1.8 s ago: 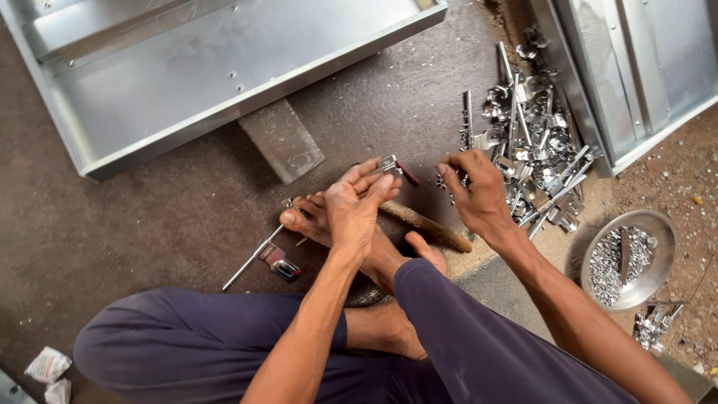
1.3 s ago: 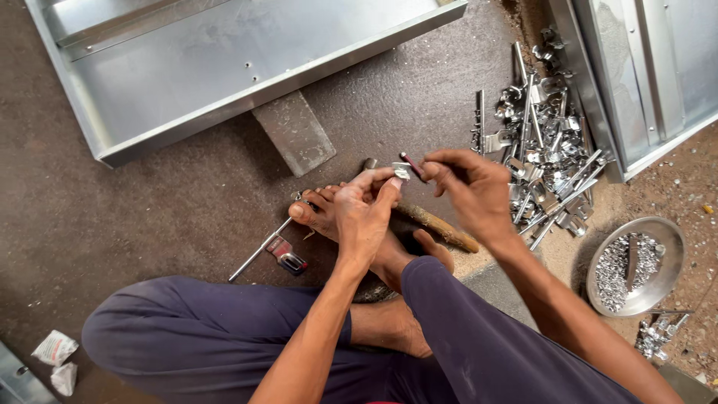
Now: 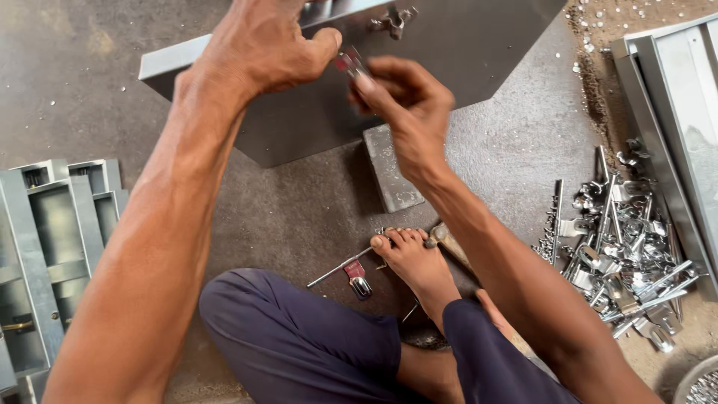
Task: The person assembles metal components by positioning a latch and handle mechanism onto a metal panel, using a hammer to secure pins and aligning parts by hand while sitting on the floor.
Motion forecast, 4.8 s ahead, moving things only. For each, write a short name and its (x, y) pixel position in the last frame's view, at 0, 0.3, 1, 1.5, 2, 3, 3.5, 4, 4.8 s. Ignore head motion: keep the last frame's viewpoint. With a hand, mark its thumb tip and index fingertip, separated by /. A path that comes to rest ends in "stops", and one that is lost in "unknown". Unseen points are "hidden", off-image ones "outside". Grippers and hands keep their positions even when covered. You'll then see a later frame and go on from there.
steel door panel with latch fittings: hidden (363, 53) (389, 131) (382, 111) (376, 136) (400, 153) (400, 150) (399, 144) (407, 87)
wooden-handled hammer: (460, 256) (460, 256) (460, 256) (460, 256) (456, 250) (480, 247) (621, 152) (457, 235) hidden
small chrome latch bracket: (355, 67) (340, 35) (376, 131) (396, 185) hidden hidden hidden hidden hidden
small maroon stick tool: (346, 62) hidden hidden hidden (473, 220) (526, 214) stops
right hand: (368, 86)/(373, 69) (346, 43)/(354, 24) (430, 159)/(425, 172) (413, 166)/(415, 165) (464, 249)/(475, 233) (502, 293)/(496, 287) (485, 267)/(485, 264) (494, 289)/(502, 286) (378, 203)/(379, 165)

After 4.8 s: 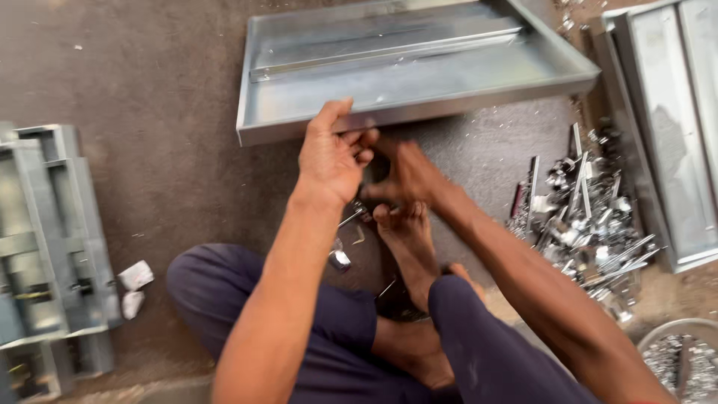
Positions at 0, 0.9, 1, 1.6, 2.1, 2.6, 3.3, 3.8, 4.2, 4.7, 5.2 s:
steel door panel with latch fittings: (398, 65) (389, 96) (390, 99) (400, 101) (399, 102) (410, 94) (398, 85) (423, 96) (398, 116) stops
wooden-handled hammer: hidden (457, 219) (465, 227) (432, 195) (580, 207) (490, 241) hidden hidden (504, 252) stops
rectangular iron block: (381, 166) (371, 188) (371, 188) (371, 188) (371, 188) (371, 188) hidden hidden hidden hidden hidden
sliding latch bolt with hasp: (341, 236) (341, 236) (341, 236) (341, 236) (341, 236) (341, 236) (341, 236) (330, 227) (273, 171) (397, 94) (389, 95)
left hand: (344, 110)/(351, 115) (303, 134)/(304, 151) (319, 147)/(309, 159) (326, 157)/(305, 149) (321, 157)/(304, 147) (339, 159)/(316, 139) (277, 87)/(291, 121) (328, 222)/(328, 207) (273, 158)/(270, 155) (430, 105)/(429, 98) (418, 99)/(415, 96)
right hand: (365, 186)/(367, 148) (474, 252)/(495, 230) (488, 262)/(500, 252) (450, 243)/(459, 234) (484, 246)/(482, 245) (505, 273)/(517, 277) (451, 215)/(429, 207) (464, 199)/(451, 200) (538, 178)/(540, 169) (534, 171)/(535, 167) (544, 128)/(541, 126)

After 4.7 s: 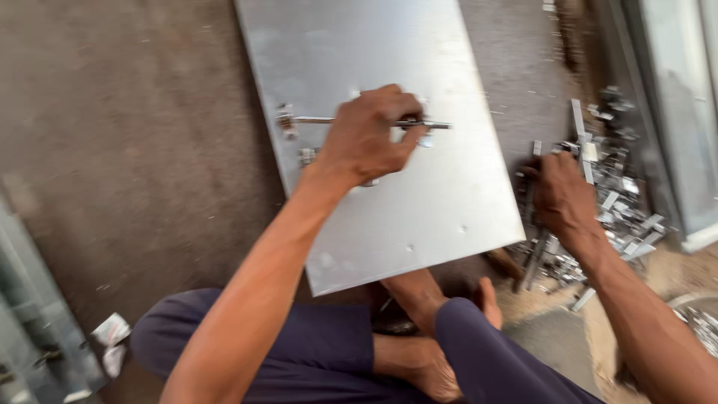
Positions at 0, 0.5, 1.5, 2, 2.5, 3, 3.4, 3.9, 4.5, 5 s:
steel door panel with latch fittings: (376, 129) (376, 129) (376, 129) (376, 129) (376, 129) (376, 129) (376, 129) (376, 129) (358, 138) (623, 86)
sliding latch bolt with hasp: (370, 123) (359, 112) (342, 113) (341, 114) (336, 115) (332, 125) (330, 126) (332, 126) (321, 129) (367, 191)
left hand: (412, 130)/(410, 120) (397, 112)/(393, 106) (360, 117)/(354, 108) (358, 117)/(354, 109) (355, 118)/(357, 105) (354, 119)/(357, 110) (352, 120)/(359, 111) (354, 121)/(359, 110) (291, 193)/(283, 143) outside
right hand: (531, 176)/(532, 170) (549, 144)/(546, 139) (366, 91)/(367, 92) (366, 93)/(368, 97) (367, 75)/(370, 75) (371, 121)/(368, 117) (371, 120)/(398, 88) (365, 122)/(370, 107) (363, 123)/(359, 101) (541, 65)/(521, 30)

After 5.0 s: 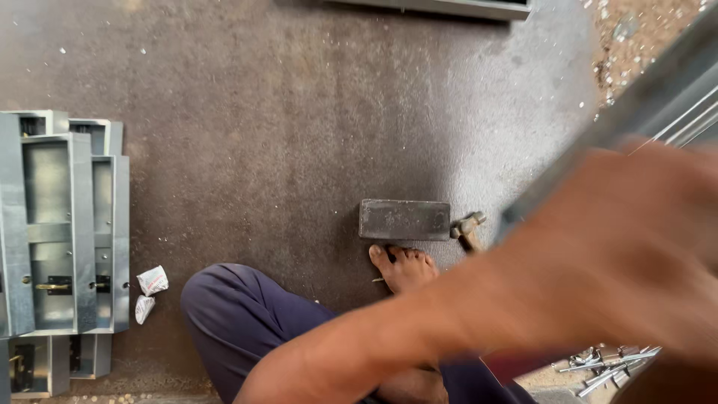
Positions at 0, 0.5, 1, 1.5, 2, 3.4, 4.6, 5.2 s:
steel door panel with latch fittings: (639, 118) (445, 171) (428, 182) (376, 127) (386, 145) (388, 166) (416, 175) (436, 153)
wooden-handled hammer: (471, 236) (471, 236) (471, 236) (488, 242) (502, 246) (469, 178) (536, 164) (558, 158)
rectangular iron block: (404, 220) (410, 216) (414, 213) (418, 211) hidden hidden hidden hidden
sliding latch bolt with hasp: (438, 210) (464, 263) (468, 263) (404, 186) (418, 242) (427, 263) (456, 283) (463, 253)
left hand: outside/(717, 213) (416, 257)/(442, 235) (397, 215)/(415, 208) (352, 149)/(369, 135) (357, 187)/(380, 175) (375, 201)/(386, 196) (414, 223)/(412, 217) (456, 251)/(430, 220)
right hand: (589, 114)/(576, 98) (484, 217)/(462, 206) (490, 206)/(461, 205) (410, 231)/(443, 179) (485, 244)/(504, 220) (496, 246)/(497, 269) (530, 259)/(554, 243) (528, 233)/(550, 223)

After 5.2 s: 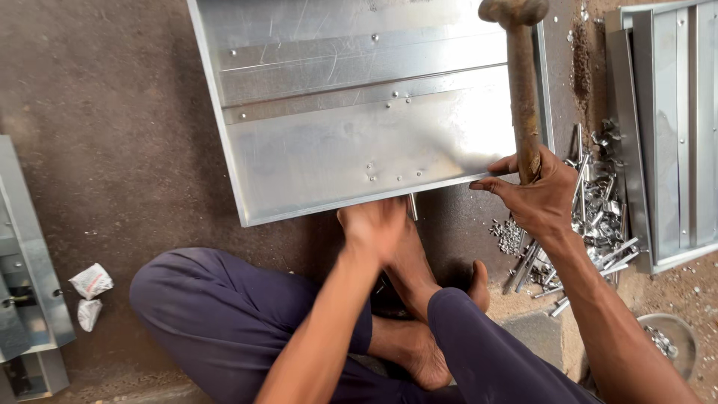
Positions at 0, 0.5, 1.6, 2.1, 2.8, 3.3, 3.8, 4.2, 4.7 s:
steel door panel with latch fittings: (376, 92) (377, 99) (386, 80) hidden outside outside hidden hidden hidden
plain steel door panel: (679, 135) (679, 135) (679, 135) (679, 135) (679, 135) outside (542, 4) (381, 40) (359, 79)
wooden-handled hammer: (523, 95) (443, 179) (501, 289) (481, 198) (572, 91) stops
rectangular iron block: hidden hidden hidden (358, 65) (358, 65) (342, 6) (400, 176) (387, 187) hidden
sliding latch bolt with hasp: (413, 206) (409, 209) (408, 207) outside hidden hidden hidden hidden hidden
left hand: (405, 206)/(377, 172) (358, 191)/(405, 133) (360, 201)/(395, 125) outside outside (387, 34)/outside (391, 99)/(403, 71) (278, 102)/(299, 115) (304, 169)/(306, 164)
right hand: (479, 178)/(501, 164) (456, 208)/(445, 220) (484, 282)/(486, 267) (460, 226)/(470, 212) (587, 154)/(596, 144) (372, 171)/(380, 160) (339, 223)/(333, 205) (349, 222)/(362, 158) (502, 160)/(490, 163)

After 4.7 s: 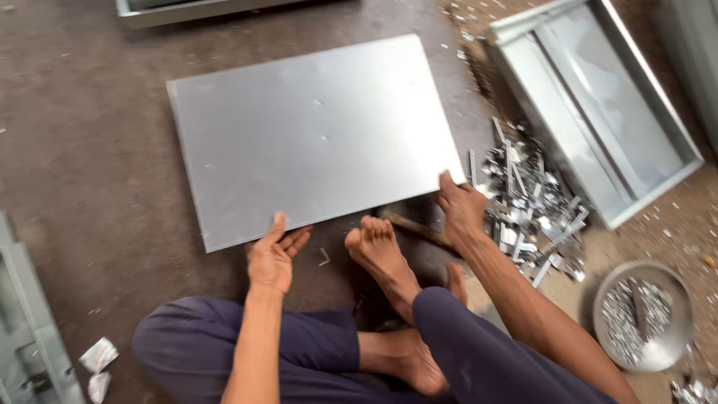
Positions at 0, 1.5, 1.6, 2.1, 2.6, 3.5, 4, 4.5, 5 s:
plain steel door panel: (314, 140) (312, 123) stops
wooden-handled hammer: (417, 229) (467, 226) (471, 234) (515, 227) (504, 232) (543, 291) stops
small chrome clip: hidden (426, 199) (428, 198) (437, 196) (439, 194) (507, 237) (498, 235) (494, 250) (477, 229)
left hand: (280, 218)/(283, 215) (426, 204)/(423, 185) (428, 203)/(426, 188) (430, 198)/(430, 190) (441, 202)/(432, 196) (511, 250)/(512, 232) (512, 231)/(505, 230) (510, 228)/(504, 246) (485, 212)/(484, 222)
right hand: (446, 170)/(441, 176) (454, 247)/(460, 229) (467, 259)/(471, 246) (501, 265)/(496, 251) (492, 269)/(487, 252) (523, 262)/(530, 267) (540, 197)/(543, 191) (536, 259)/(539, 258) (529, 257)/(538, 267)

